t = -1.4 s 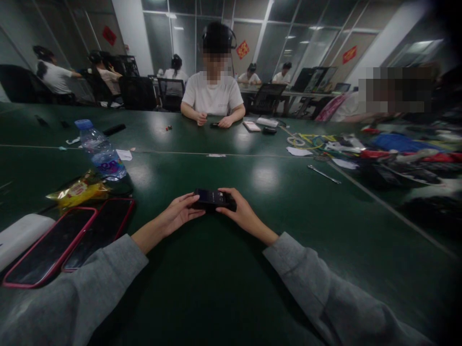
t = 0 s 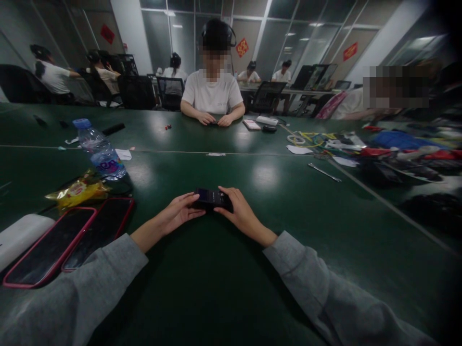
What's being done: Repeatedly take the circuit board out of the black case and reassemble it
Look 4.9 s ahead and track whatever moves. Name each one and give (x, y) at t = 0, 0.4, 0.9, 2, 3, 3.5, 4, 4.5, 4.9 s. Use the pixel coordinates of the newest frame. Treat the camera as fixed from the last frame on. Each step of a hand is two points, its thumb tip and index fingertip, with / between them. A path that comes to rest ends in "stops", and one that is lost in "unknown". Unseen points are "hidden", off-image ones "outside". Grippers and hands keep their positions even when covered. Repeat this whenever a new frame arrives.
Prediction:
black plastic case: (215, 199) (214, 200) (214, 199) (214, 199) (213, 199) (232, 182) (241, 178) (218, 190) (215, 195)
left hand: (198, 197)/(203, 192) (198, 197)/(202, 193) (198, 197)/(202, 192) (195, 193)/(201, 192) (194, 191)/(200, 193) (196, 195)/(201, 191) (196, 195)/(202, 192) (196, 194)/(202, 193) (192, 188)/(200, 193)
right hand: (217, 210)/(218, 187) (217, 210)/(217, 189) (217, 210)/(217, 191) (218, 208)/(218, 191) (218, 209)/(219, 191) (234, 191)/(240, 178) (244, 184)/(248, 178) (224, 200)/(227, 183) (220, 205)/(222, 187)

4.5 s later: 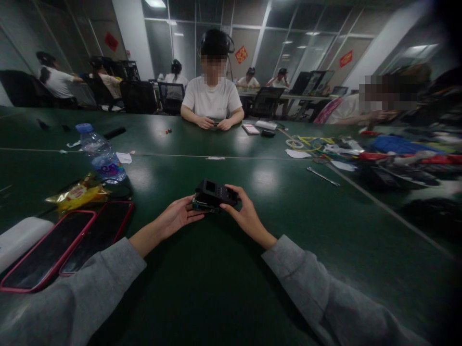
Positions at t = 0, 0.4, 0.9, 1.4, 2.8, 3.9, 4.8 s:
black plastic case: (217, 194) (214, 199) (216, 201) (214, 203) (213, 201) (214, 203) (229, 186)
left hand: (195, 198)/(201, 197) (192, 192)/(199, 197) (196, 197)/(201, 195) (198, 205)/(200, 195) (200, 204)/(204, 196) (197, 195)/(204, 197) (208, 217)/(205, 201)
right hand: (223, 205)/(226, 187) (219, 210)/(221, 191) (218, 211)/(221, 193) (218, 215)/(218, 196) (228, 200)/(222, 193) (218, 213)/(218, 194) (231, 194)/(233, 185)

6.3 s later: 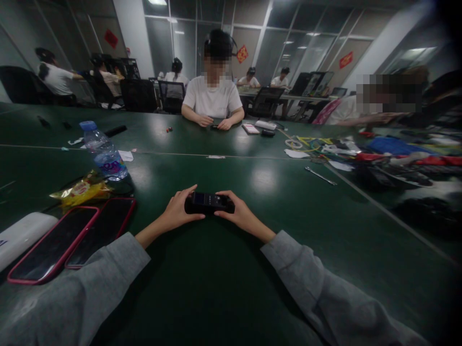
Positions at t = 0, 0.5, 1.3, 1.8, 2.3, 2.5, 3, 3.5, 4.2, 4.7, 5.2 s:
left hand: (204, 217)/(197, 185) (204, 213)/(201, 192) (201, 206)/(201, 197) (204, 213)/(204, 199) (205, 217)/(204, 199) (204, 215)/(202, 197) (203, 208)/(198, 196) (201, 213)/(196, 194) (202, 214)/(200, 192) (202, 213)/(200, 193) (204, 211)/(208, 194)
right hand: (217, 214)/(217, 195) (217, 215)/(217, 196) (220, 208)/(215, 199) (220, 212)/(218, 199) (220, 207)/(217, 198) (222, 205)/(218, 197) (218, 212)/(218, 191) (219, 209)/(220, 192) (218, 211)/(218, 193) stops

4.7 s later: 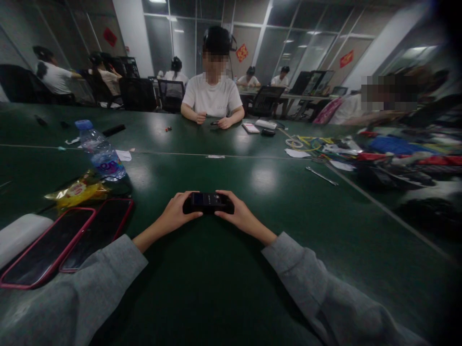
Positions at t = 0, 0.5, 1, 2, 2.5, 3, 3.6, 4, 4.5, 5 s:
left hand: (200, 214)/(199, 193) (202, 212)/(207, 195) (201, 211)/(210, 203) (200, 212)/(199, 189) (201, 213)/(199, 187) (203, 213)/(200, 189) (199, 202)/(200, 194) (198, 201)/(200, 194) (199, 203)/(200, 195) (201, 206)/(201, 195)

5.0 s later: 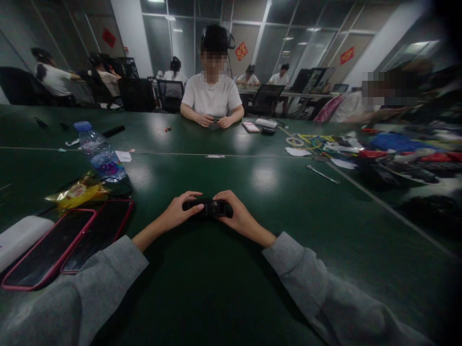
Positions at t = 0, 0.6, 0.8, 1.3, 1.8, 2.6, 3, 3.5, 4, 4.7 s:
left hand: (201, 207)/(201, 195) (203, 208)/(203, 195) (202, 207)/(203, 195) (204, 219)/(200, 188) (201, 213)/(200, 189) (204, 219)/(200, 190) (199, 204)/(200, 191) (198, 200)/(200, 192) (197, 199)/(199, 193) (202, 213)/(199, 190)

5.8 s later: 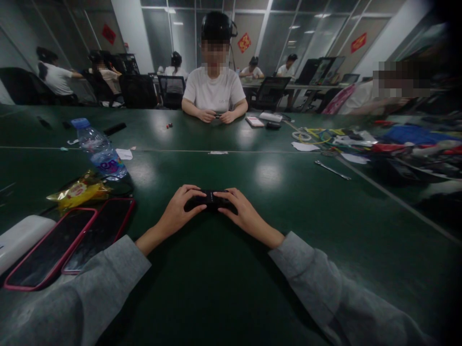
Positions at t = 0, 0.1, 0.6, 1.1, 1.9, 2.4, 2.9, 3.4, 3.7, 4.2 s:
right hand: (222, 210)/(215, 194) (222, 210)/(216, 195) (223, 210)/(221, 186) (222, 210)/(222, 187) (222, 211)/(222, 194) (227, 202)/(225, 189) (229, 200)/(227, 189) (229, 198)/(226, 190) (230, 197)/(226, 190) (231, 195)/(227, 188)

